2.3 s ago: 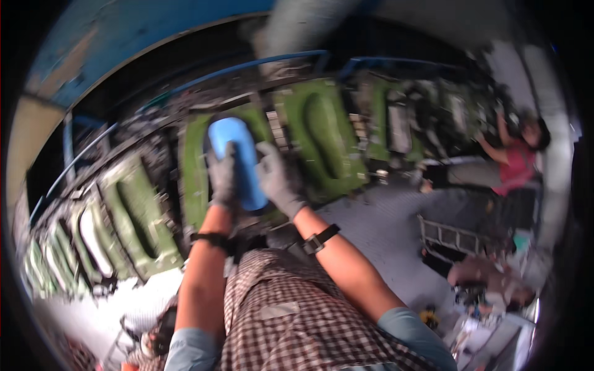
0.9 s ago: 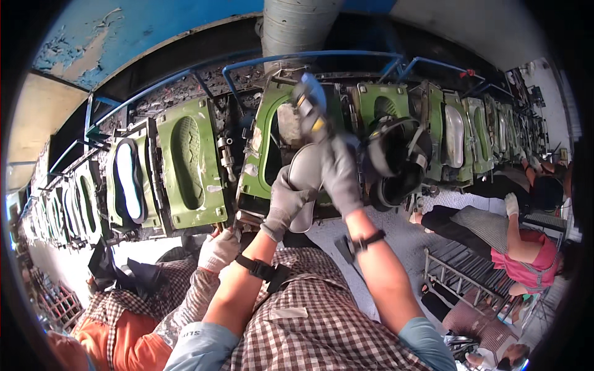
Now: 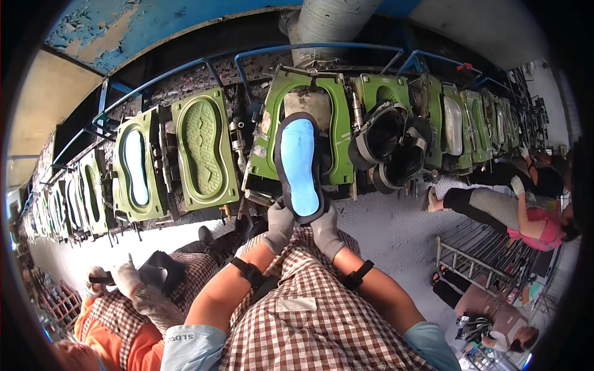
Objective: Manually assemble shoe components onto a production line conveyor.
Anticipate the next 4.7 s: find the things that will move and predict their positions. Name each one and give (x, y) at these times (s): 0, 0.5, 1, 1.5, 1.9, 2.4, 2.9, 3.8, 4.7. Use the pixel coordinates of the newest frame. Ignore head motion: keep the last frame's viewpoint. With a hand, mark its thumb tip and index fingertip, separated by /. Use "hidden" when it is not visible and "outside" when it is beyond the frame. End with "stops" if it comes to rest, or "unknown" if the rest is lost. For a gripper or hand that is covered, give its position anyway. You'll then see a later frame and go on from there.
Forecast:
black sandal upper with blue insole: (300, 167) (310, 154) (310, 154) (322, 113) (320, 119) stops
black sandal upper with blue insole: (379, 134) (379, 134) (379, 134) (379, 134) (423, 126) (470, 124) (452, 109) (451, 128) (466, 119)
black sandal upper with blue insole: (407, 158) (407, 158) (407, 158) (407, 158) (487, 144) (485, 123) stops
left hand: (295, 197)/(295, 194) (306, 200)/(300, 180) (307, 132)/(303, 131) (356, 127)/(335, 96) (418, 134)/(414, 114) (442, 132)/(427, 113) (450, 142)/(440, 131) (437, 179)/(427, 168) (455, 117)/(445, 106)
right hand: (319, 197)/(317, 190) (313, 176)/(323, 156) (317, 167)/(323, 160) (413, 160)/(434, 153) (502, 149)/(508, 145) (474, 148)/(474, 144) (458, 141)/(456, 126) (453, 153)/(457, 135) (483, 137)/(493, 128)

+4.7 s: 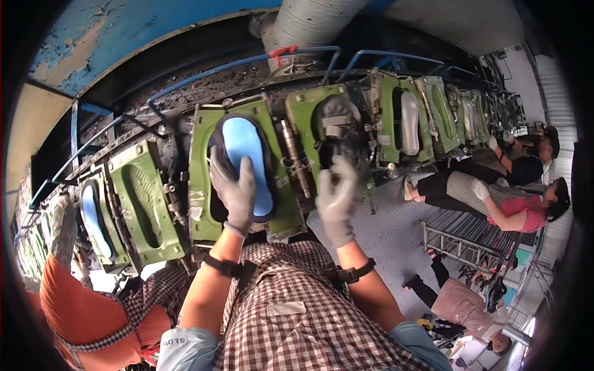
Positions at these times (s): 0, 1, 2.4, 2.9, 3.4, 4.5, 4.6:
black sandal upper with blue insole: (243, 165) (321, 146) stops
black sandal upper with blue insole: (339, 134) (434, 93) (414, 125) (418, 124) (417, 109) hidden hidden
left hand: (246, 157)/(224, 146) (408, 136)/(397, 126) (402, 168)/(386, 154) (407, 119)/(398, 117) (413, 137)/(394, 123) (277, 338)/(272, 346) (269, 338)/(266, 347)
right hand: (322, 173)/(342, 154) (439, 113)/(436, 111) (409, 148)/(413, 129) (412, 140)/(416, 126) (410, 118)/(412, 100) (236, 330)/(233, 340) (225, 333)/(225, 343)

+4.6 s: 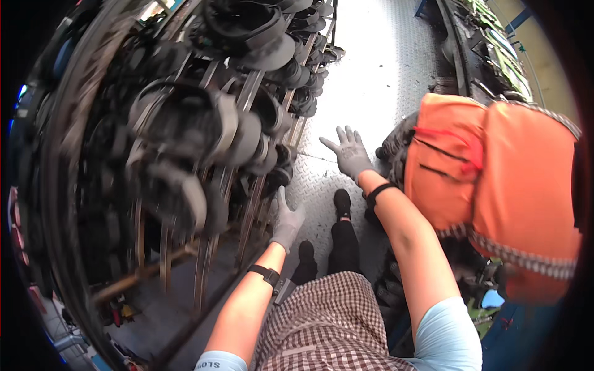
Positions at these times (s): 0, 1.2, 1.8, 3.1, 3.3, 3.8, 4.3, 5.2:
black sandal upper with blue insole: hidden (383, 344) outside outside outside outside outside outside
left hand: (302, 206)/(280, 185) (354, 360)/(368, 357) outside outside outside outside outside outside
right hand: (342, 152)/(323, 136) outside outside outside outside outside outside outside

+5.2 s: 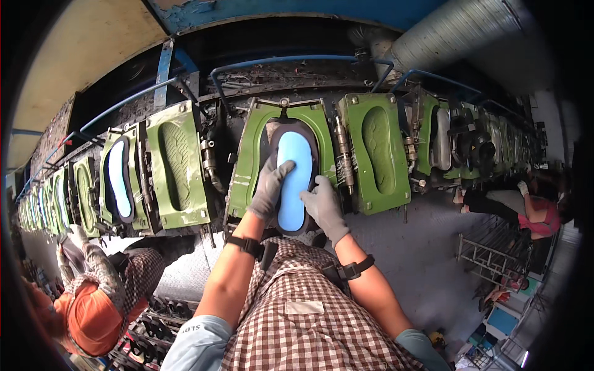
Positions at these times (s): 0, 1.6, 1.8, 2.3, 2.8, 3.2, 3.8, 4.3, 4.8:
black sandal upper with blue insole: (293, 178) (296, 160) stops
black sandal upper with blue insole: (466, 147) (456, 127) (448, 128) (439, 150) (439, 140) (437, 146) (450, 135) stops
black sandal upper with blue insole: hidden (476, 139) (476, 139) (476, 139) (476, 139) (476, 139) (476, 139) (507, 139) (506, 134)
black sandal upper with blue insole: hidden (492, 154) (492, 154) (492, 154) (492, 154) (492, 154) (469, 149) (510, 144) (510, 144)
left hand: (291, 161)/(290, 153) (435, 157)/(430, 149) (429, 163)/(428, 155) (429, 176)/(422, 173) (428, 183)/(415, 171) (431, 139)/(417, 137) (474, 153)/(471, 129) (500, 151)/(501, 133) (488, 133)/(482, 131)
right hand: (303, 194)/(314, 179) (446, 154)/(449, 142) (439, 158)/(438, 147) (438, 176)/(433, 170) (440, 161)/(443, 144) (436, 157)/(439, 148) (481, 160)/(486, 153) (506, 159)/(502, 159) (506, 149)/(505, 143)

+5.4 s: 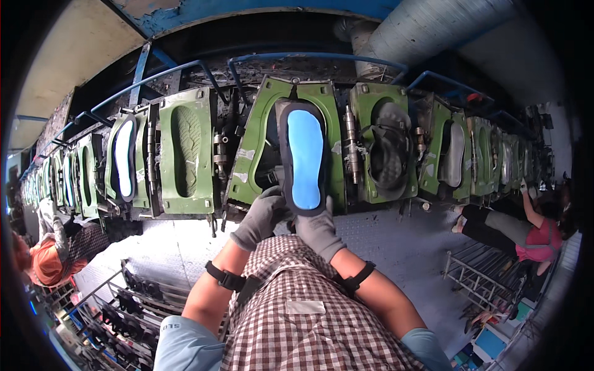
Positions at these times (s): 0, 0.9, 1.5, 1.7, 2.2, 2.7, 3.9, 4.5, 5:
black sandal upper with blue insole: (303, 160) (300, 160) (292, 142) (310, 141) stops
black sandal upper with blue insole: (388, 148) (388, 148) (388, 148) (388, 148) (470, 170) (487, 131) (439, 163) (441, 171) (438, 164)
left hand: (288, 201)/(290, 187) (287, 149)/(278, 145) (299, 128)/(281, 116) (367, 161)/(346, 133) (454, 180)/(447, 154) (447, 161)/(439, 153) (433, 196)/(426, 191) (429, 203)/(420, 190) (441, 163)/(420, 157)
right hand: (296, 213)/(291, 194) (307, 174)/(310, 162) (338, 159)/(346, 135) (398, 172)/(413, 158) (457, 187)/(452, 186) (472, 153)/(475, 152) (433, 198)/(428, 194) (445, 205)/(444, 193) (443, 171)/(446, 157)

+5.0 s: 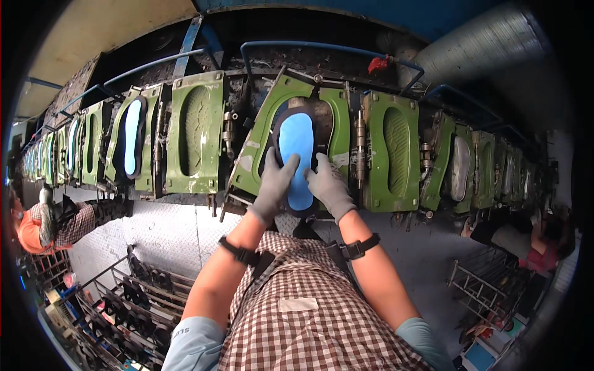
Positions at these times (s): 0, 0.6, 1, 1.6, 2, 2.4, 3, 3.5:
black sandal upper with blue insole: (296, 160) (317, 144) (300, 176) stops
black sandal upper with blue insole: hidden hidden hidden hidden (151, 290) (165, 287) (224, 279) (457, 241)
black sandal upper with blue insole: hidden hidden hidden hidden hidden (167, 300) (365, 218) (498, 239)
left hand: (295, 157)/(279, 149) (296, 132)/(310, 123) (325, 168)/(302, 145) (187, 313)/(185, 313) (159, 286)/(156, 297) (172, 282)/(171, 281) (245, 285)/(208, 269) (446, 265)/(473, 248)
right hand: (311, 170)/(324, 152) (338, 157)/(350, 139) (327, 136)/(325, 115) (187, 281)/(174, 284) (199, 255)/(194, 249) (197, 255)/(196, 245) (368, 260)/(384, 240) (466, 258)/(464, 250)

